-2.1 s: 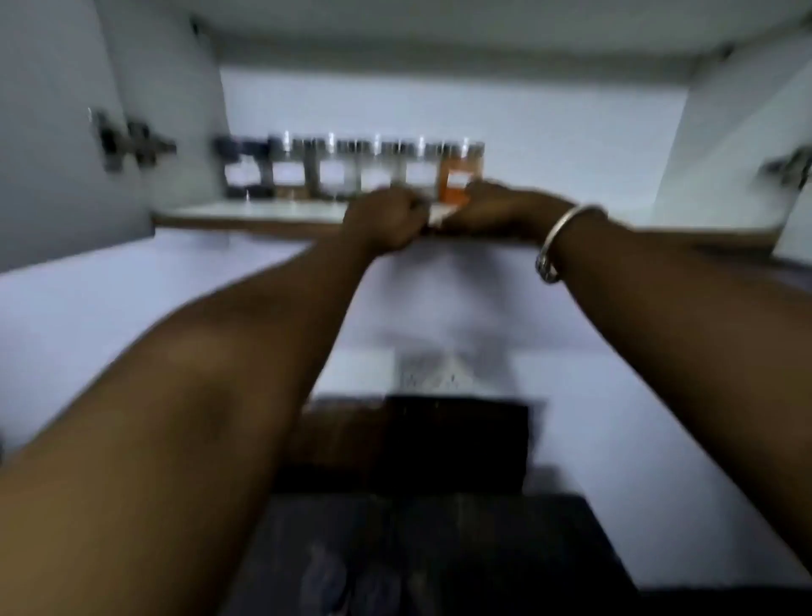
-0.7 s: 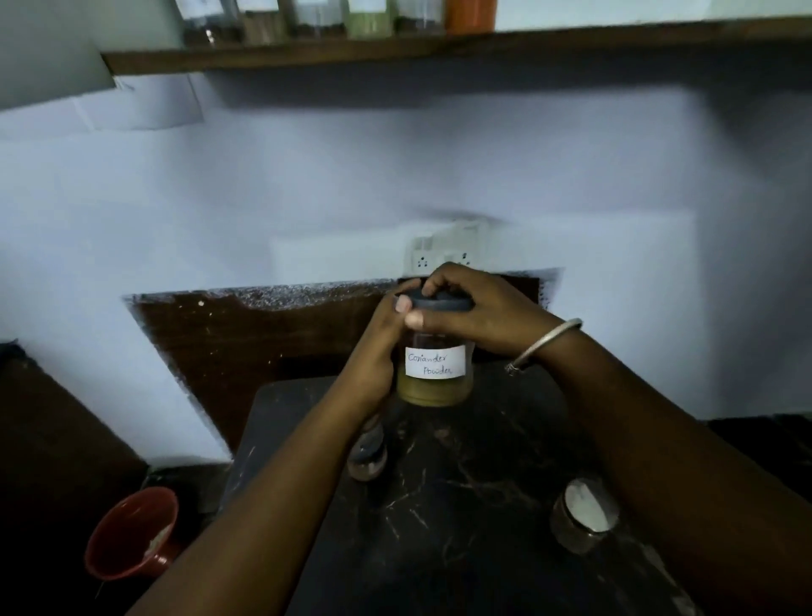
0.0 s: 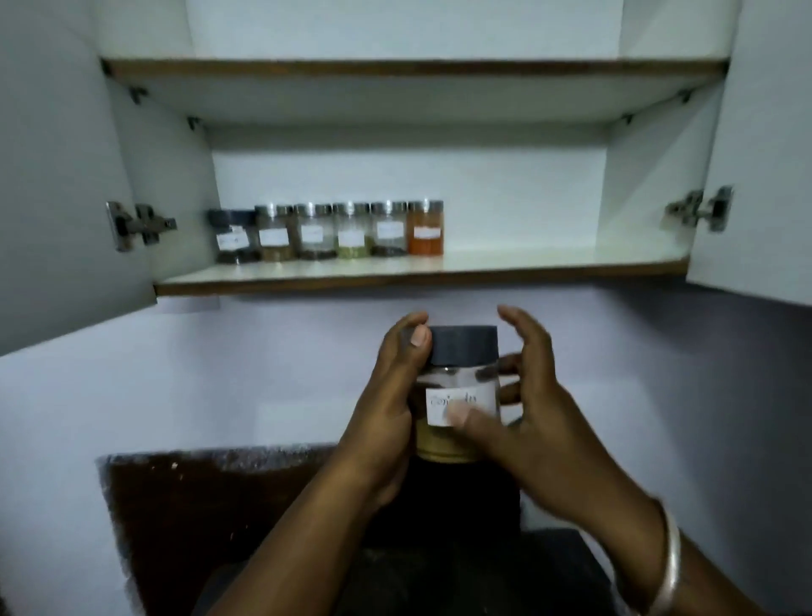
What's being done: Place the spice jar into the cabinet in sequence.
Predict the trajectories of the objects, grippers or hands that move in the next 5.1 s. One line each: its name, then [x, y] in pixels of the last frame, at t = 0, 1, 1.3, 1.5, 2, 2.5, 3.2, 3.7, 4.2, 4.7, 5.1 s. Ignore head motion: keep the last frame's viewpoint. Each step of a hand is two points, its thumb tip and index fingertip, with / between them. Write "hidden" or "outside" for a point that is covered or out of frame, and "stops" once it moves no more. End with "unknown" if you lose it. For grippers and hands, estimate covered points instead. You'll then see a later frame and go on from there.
coriander powder jar with dark lid: [457, 394] [456, 233] [460, 231] stops
garam masala jar with dark lid: outside outside outside outside outside outside outside [401, 524] [460, 467] [501, 207] [512, 214]
left hand: [435, 338]/[443, 322] [413, 256]/[410, 251] [412, 250]/[408, 239] [412, 250]/[408, 244] [410, 316]/[417, 302] outside/[303, 612] outside [391, 493]/[391, 467] [444, 434]/[441, 396] [469, 180]/[461, 173] [418, 241]/[407, 254]
right hand: [456, 411]/[495, 309] [444, 253]/[469, 209] [450, 253]/[492, 202] [450, 265]/[478, 229] [421, 316]/[429, 302] outside outside [433, 480]/[420, 435] [484, 443]/[481, 380] [491, 231]/[514, 163] [505, 230]/[521, 199]

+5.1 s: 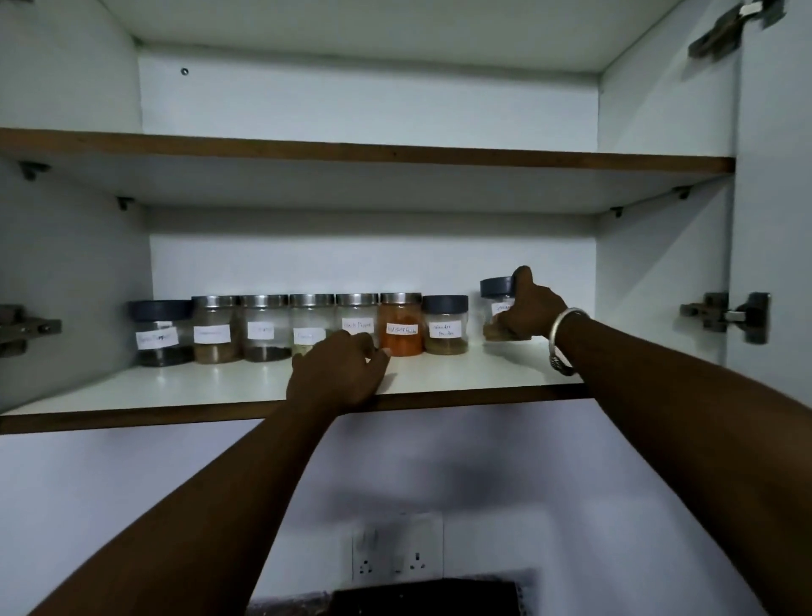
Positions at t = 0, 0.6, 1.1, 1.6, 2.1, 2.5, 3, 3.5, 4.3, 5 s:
garam masala jar with dark lid: [504, 309] [487, 322] stops
cinnamon jar with silver lid: outside outside outside outside outside outside outside outside [556, 307] [530, 319]
left hand: [389, 345]/[375, 358] [381, 345]/[367, 354] [393, 383]/[375, 389] outside outside outside outside outside [502, 363]/[460, 368] [499, 370]/[460, 363]
right hand: [495, 326]/[512, 289] [478, 344]/[514, 278] [511, 403]/[523, 407] outside outside outside outside outside [546, 329]/[562, 273] [515, 327]/[537, 288]

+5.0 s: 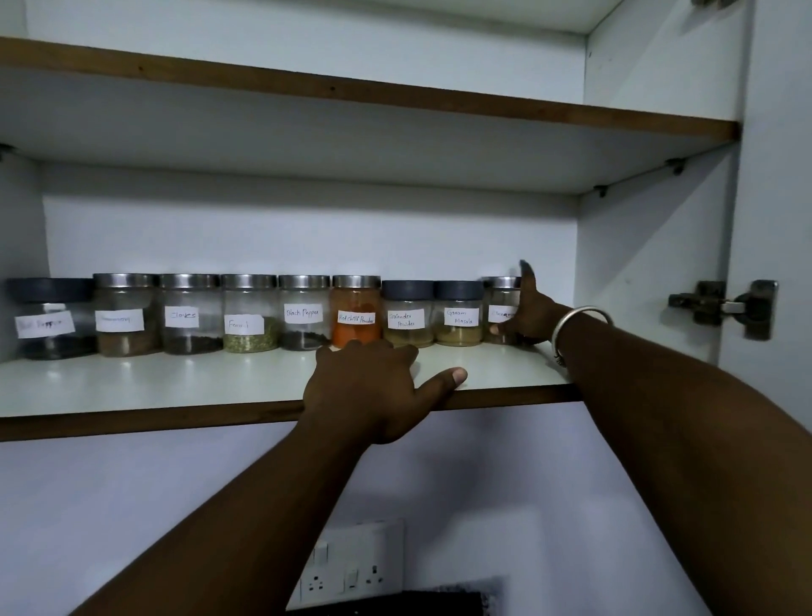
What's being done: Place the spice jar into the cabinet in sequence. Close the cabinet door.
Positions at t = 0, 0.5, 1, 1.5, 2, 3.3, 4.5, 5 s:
left hand: [461, 369]/[419, 358] [456, 367]/[406, 391] [400, 446]/[407, 406] unknown
right hand: [487, 318]/[512, 274] [452, 362]/[469, 358] [397, 457]/[453, 421] unknown

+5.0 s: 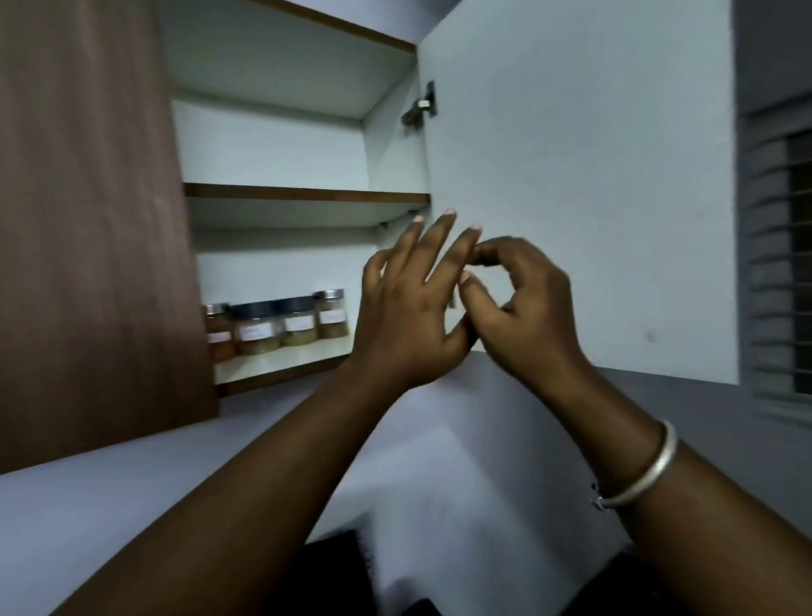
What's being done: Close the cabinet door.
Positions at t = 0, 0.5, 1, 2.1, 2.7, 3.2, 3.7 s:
wood-grain cabinet door with white inside: [584, 184] [572, 160] [529, 161] [329, 190] [328, 197] [338, 201] [338, 201]
left hand: [472, 301]/[470, 229] [675, 316]/[649, 236] [613, 347]/[597, 203] [208, 306]/[192, 261] [143, 338]/[96, 276] [142, 342]/[94, 279] [140, 335]/[95, 275]
right hand: [469, 274]/[467, 261] [653, 240]/[721, 211] [591, 248]/[591, 217] [210, 310]/[243, 256] [231, 308]/[235, 261] [231, 309]/[238, 261] [219, 307]/[228, 258]

